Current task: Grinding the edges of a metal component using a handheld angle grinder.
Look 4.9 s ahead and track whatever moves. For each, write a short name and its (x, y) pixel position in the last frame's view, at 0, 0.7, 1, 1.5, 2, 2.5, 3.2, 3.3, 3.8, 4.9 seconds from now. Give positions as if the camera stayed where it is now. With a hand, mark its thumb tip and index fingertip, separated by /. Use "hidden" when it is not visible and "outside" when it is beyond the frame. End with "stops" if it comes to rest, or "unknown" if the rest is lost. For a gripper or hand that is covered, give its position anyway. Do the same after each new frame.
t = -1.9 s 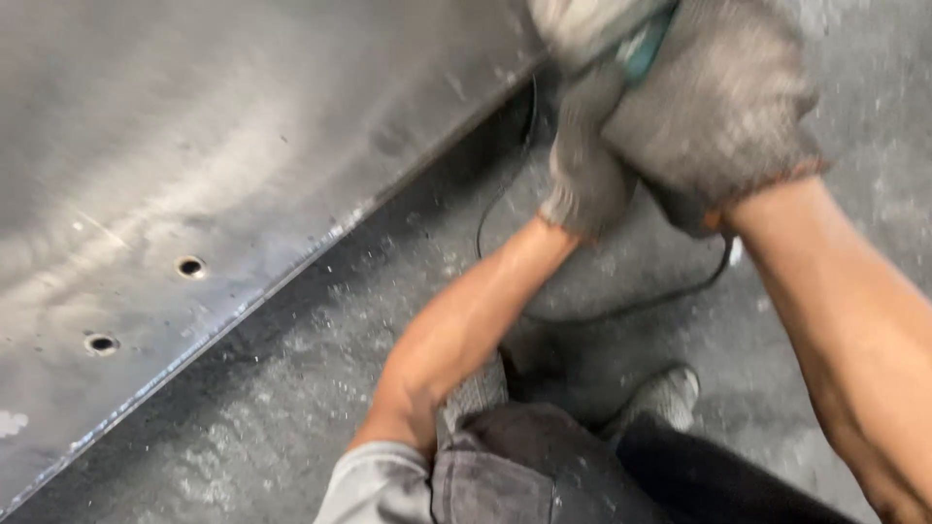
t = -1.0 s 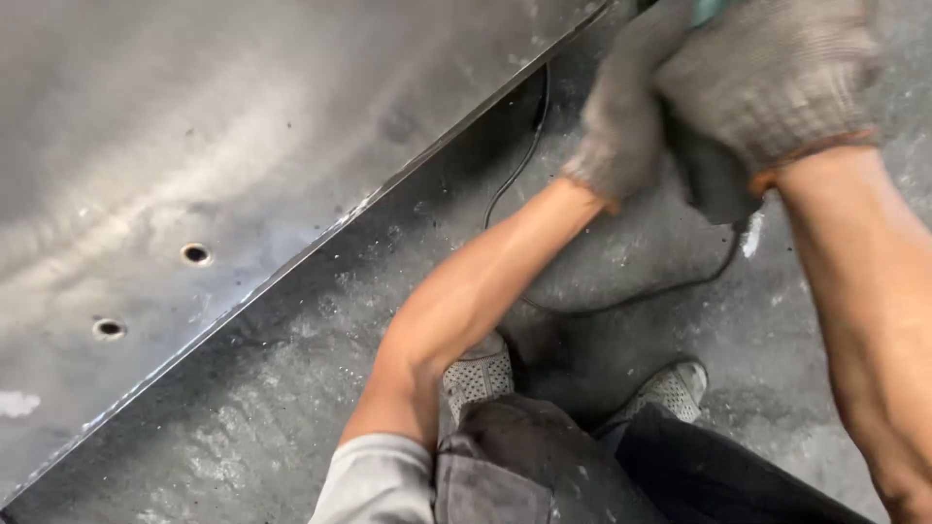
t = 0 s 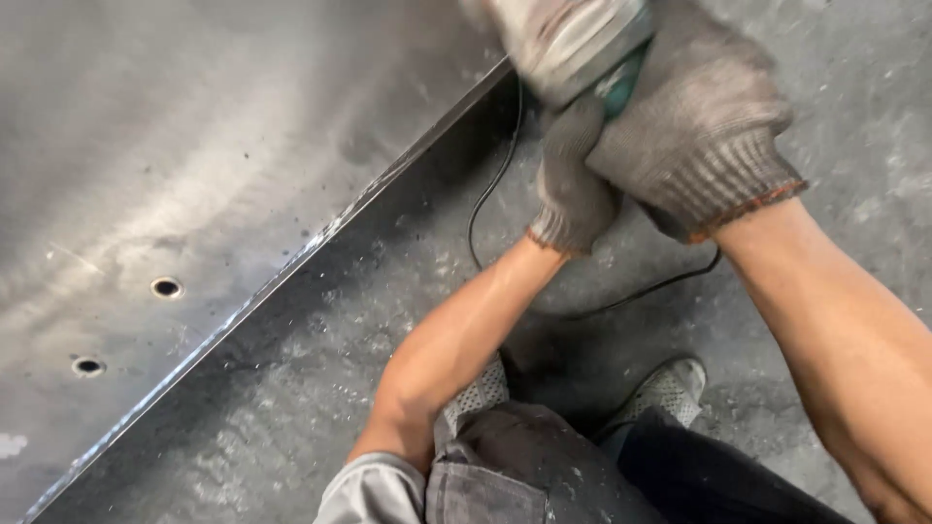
green corded angle grinder with red disc hub: (617, 84) (620, 109) (659, 151) (712, 96) outside outside outside outside outside (434, 294)
left hand: (594, 114)/(606, 73) (589, 162)/(603, 125) (640, 186)/(647, 163) (705, 122)/(707, 106) (680, 23)/outside (661, 15)/outside outside outside (662, 23)/(673, 11) (461, 307)/(443, 267)
right hand: (596, 109)/(642, 55) (548, 136)/(597, 46) (604, 170)/(651, 108) (672, 111)/(736, 45) (688, 29)/outside outside outside outside (688, 32)/(731, 14) (456, 335)/(463, 248)

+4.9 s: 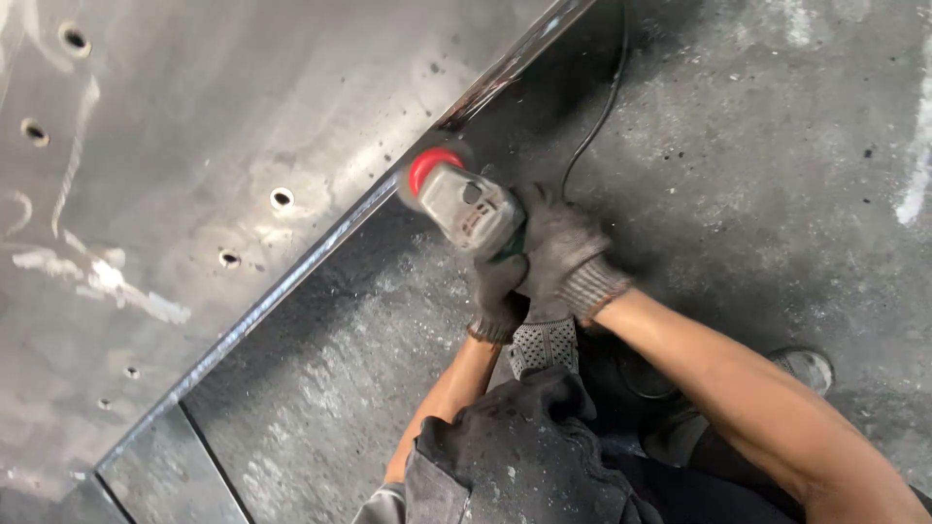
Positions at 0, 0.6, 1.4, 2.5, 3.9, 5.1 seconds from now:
green corded angle grinder with red disc hub: (495, 240) (761, 18) (531, 238) (865, 35) (770, 11) outside
left hand: (524, 258)/(510, 218) (747, 78)/(766, 57) (528, 339)/(521, 253) (804, 212)/(787, 124) outside outside
right hand: (510, 279)/(524, 194) (721, 70)/(778, 1) (510, 250)/(530, 232) outside (816, 102)/(791, 107) (824, 111)/(803, 107)

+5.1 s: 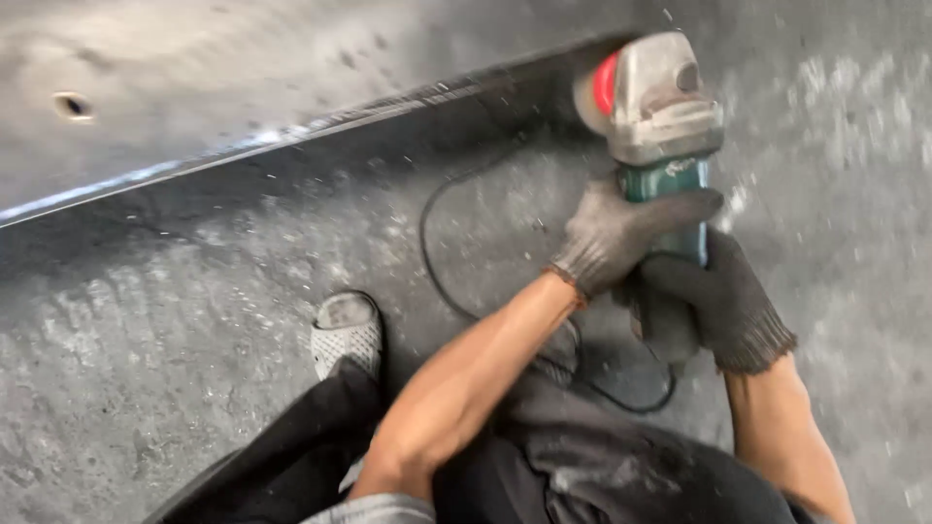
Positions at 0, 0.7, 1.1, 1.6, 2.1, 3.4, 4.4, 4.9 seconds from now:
green corded angle grinder with red disc hub: (666, 175) (397, 231) (374, 249) (393, 254) (408, 247) (437, 226) (479, 217) (494, 233)
left hand: (704, 211)/(681, 193) (435, 249)/(431, 210) (403, 268)/(402, 219) (427, 265)/(415, 225) (472, 259)/(463, 230) (485, 258)/(468, 200) (520, 244)/(509, 195) (539, 263)/(525, 207)
right hand: (651, 281)/(641, 265) (435, 305)/(451, 263) (431, 323)/(454, 270) (437, 321)/(454, 256) (427, 317)/(425, 240) (469, 313)/(470, 229) (503, 294)/(523, 215) (528, 297)/(544, 224)

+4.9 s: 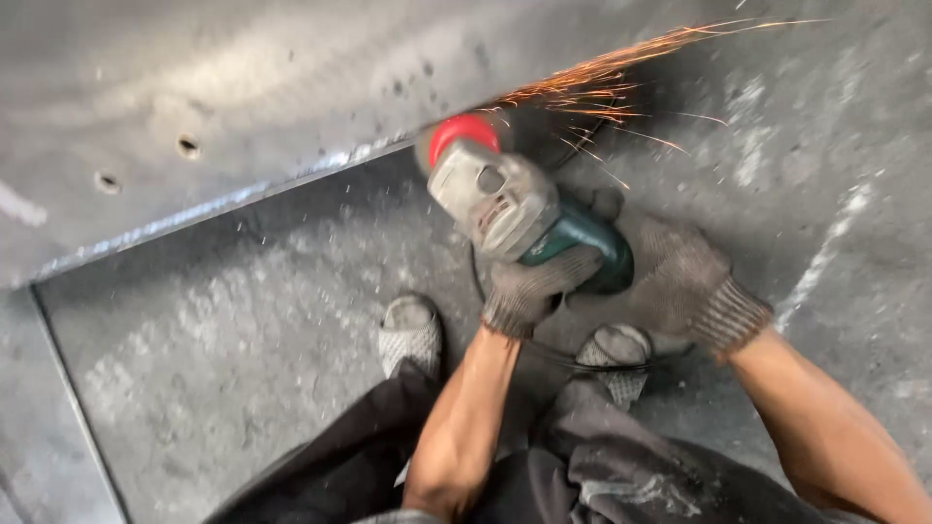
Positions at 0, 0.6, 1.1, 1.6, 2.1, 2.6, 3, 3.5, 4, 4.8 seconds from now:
green corded angle grinder with red disc hub: (542, 230) (573, 201) (589, 203) (605, 215) (629, 194) (660, 188) (676, 185) (708, 183) (721, 194) (738, 177)
left hand: (589, 261)/(575, 203) (625, 239)/(609, 183) (637, 237)/(624, 180) (657, 247)/(644, 182) (686, 236)/(678, 175) (712, 228)/(707, 168) (722, 229)/(708, 166) (750, 226)/(742, 152) (760, 238)/(749, 159) (782, 224)/(770, 147)
right hand: (576, 296)/(599, 219) (597, 283)/(620, 198) (602, 274)/(627, 182) (623, 288)/(643, 220) (634, 285)/(671, 215) (658, 278)/(698, 217) (656, 277)/(701, 188) (681, 271)/(717, 213) (685, 268)/(746, 175) (703, 261)/(745, 195)

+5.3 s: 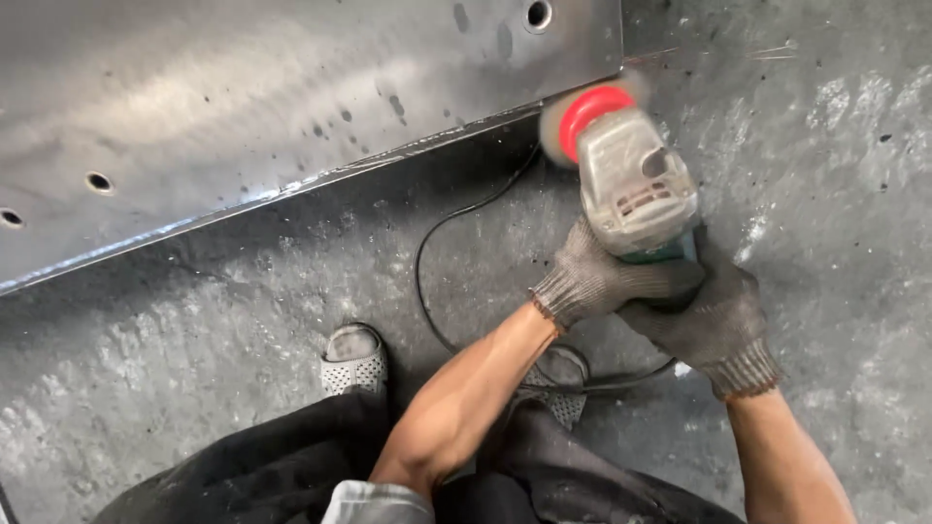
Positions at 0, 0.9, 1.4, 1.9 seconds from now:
green corded angle grinder with red disc hub: (648, 233) (553, 233) (343, 261) (597, 244)
left hand: (683, 272)/(675, 195) (590, 273)/(584, 214) (386, 271)/(392, 250) (634, 275)/(624, 216)
right hand: (615, 298)/(670, 221) (541, 314)/(578, 260) (396, 333)/(430, 259) (586, 333)/(627, 257)

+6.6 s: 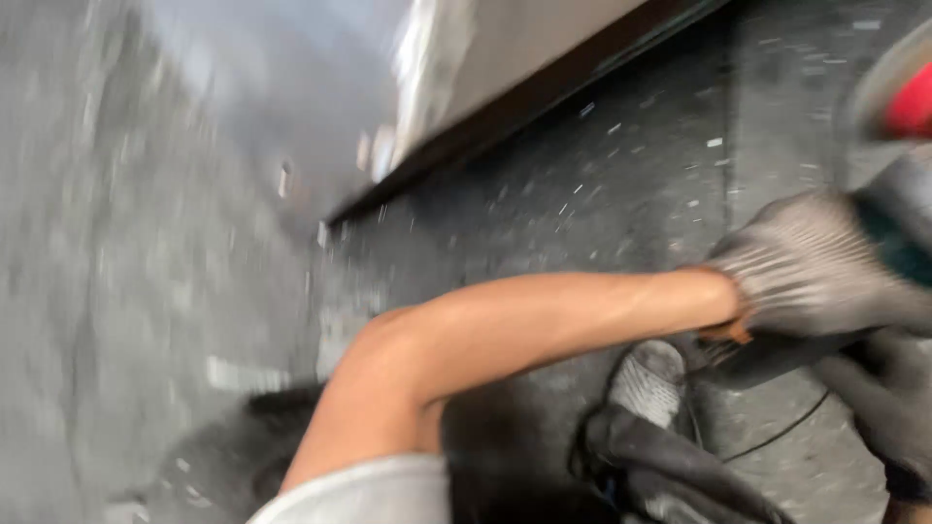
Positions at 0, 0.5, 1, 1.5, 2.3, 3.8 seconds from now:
green corded angle grinder with red disc hub: (891, 240) (682, 240) (494, 282) (372, 295) (530, 208) (360, 307)
left hand: (902, 308)/(874, 279) (745, 287)/(696, 232) (513, 297)/(514, 273) (373, 304)/(376, 278) (540, 214)/(529, 191) (387, 317)/(380, 280)

